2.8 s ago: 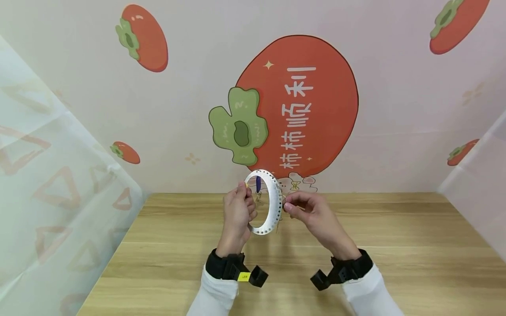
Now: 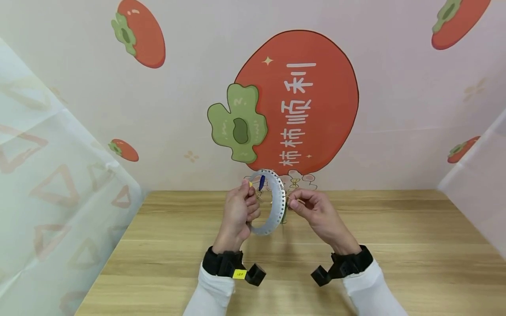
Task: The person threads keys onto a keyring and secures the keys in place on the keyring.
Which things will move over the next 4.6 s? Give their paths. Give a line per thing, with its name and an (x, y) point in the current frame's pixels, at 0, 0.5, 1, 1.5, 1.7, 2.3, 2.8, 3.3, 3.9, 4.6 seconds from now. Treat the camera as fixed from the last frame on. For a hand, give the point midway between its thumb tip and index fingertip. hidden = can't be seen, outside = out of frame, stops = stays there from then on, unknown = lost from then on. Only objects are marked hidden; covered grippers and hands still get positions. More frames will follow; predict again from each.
metal keyring with yellow handle and tagged keys: (269, 203) (270, 203) (268, 202) (267, 202) (265, 204) (274, 219) (274, 215) (276, 212) (276, 233) (275, 216)
left hand: (244, 188) (246, 187) (244, 187) (243, 187) (245, 189) (276, 211) (269, 202) (252, 202) (254, 219) (256, 204)
right hand: (284, 206) (283, 207) (281, 207) (280, 207) (280, 210) (280, 201) (283, 207) (292, 201) (291, 226) (287, 209)

